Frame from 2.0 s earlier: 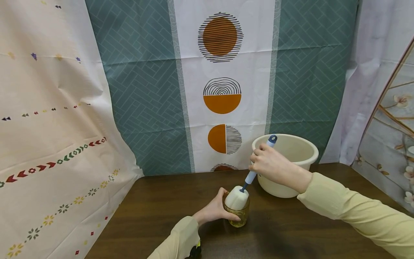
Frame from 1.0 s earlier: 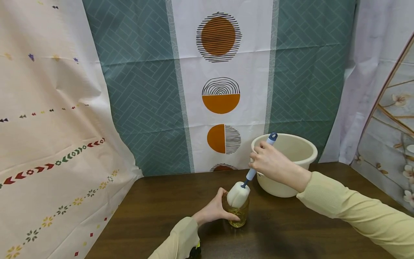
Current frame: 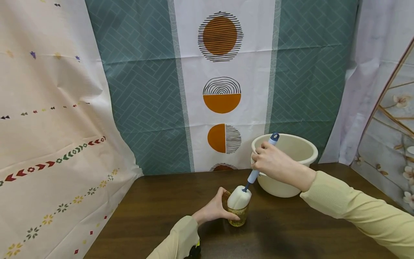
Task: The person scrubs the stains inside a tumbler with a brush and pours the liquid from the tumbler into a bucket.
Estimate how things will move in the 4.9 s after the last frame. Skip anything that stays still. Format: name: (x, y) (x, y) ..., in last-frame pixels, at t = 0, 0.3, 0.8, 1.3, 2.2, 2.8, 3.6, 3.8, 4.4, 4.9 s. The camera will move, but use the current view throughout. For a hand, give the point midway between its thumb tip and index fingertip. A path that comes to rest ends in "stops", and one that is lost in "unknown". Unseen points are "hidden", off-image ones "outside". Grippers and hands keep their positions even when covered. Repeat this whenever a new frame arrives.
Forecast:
blue-handled sponge brush: (254, 176) (252, 175) (249, 175) (250, 175) (249, 183) (248, 185) (250, 182) (250, 182) (251, 178) (253, 177)
right hand: (257, 165) (255, 166) (253, 166) (254, 166) (253, 173) (252, 176) (253, 173) (253, 172) (254, 168) (256, 169)

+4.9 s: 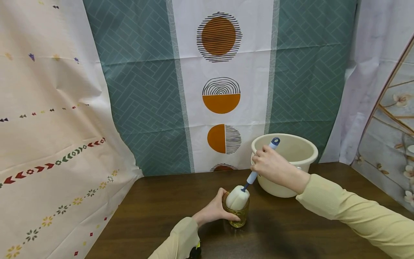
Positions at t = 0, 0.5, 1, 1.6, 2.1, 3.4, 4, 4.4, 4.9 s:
blue-handled sponge brush: (252, 178) (253, 178) (254, 178) (253, 180) (253, 181) (249, 186) (249, 185) (248, 185) (248, 181)

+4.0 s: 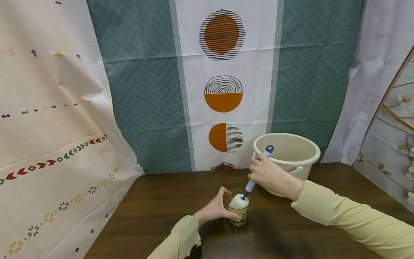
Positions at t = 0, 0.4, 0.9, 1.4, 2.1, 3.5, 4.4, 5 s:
blue-handled sponge brush: (250, 185) (250, 185) (250, 180) (250, 179) (253, 179) (250, 176) (253, 176) (254, 179)
right hand: (254, 175) (254, 175) (253, 171) (254, 171) (255, 172) (254, 167) (258, 167) (258, 170)

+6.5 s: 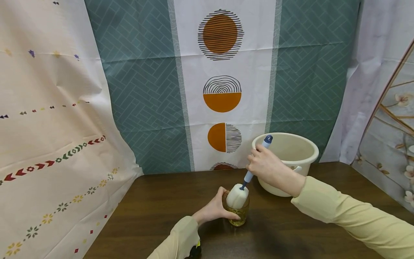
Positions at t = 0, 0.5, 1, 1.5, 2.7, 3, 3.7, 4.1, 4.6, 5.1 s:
blue-handled sponge brush: (249, 176) (248, 180) (246, 185) (248, 184) (248, 182) (248, 179) (248, 177) (251, 175) stops

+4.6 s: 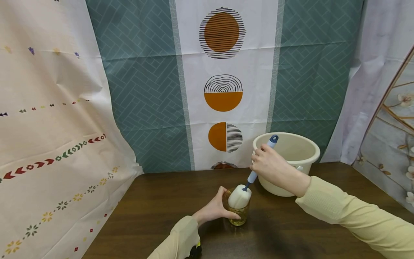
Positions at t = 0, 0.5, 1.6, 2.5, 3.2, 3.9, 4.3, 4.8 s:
blue-handled sponge brush: (253, 176) (252, 178) (248, 177) (252, 175) (254, 176) (251, 179) (249, 181) (247, 184)
right hand: (256, 167) (255, 169) (252, 167) (256, 166) (257, 168) (254, 170) (252, 171) (249, 173)

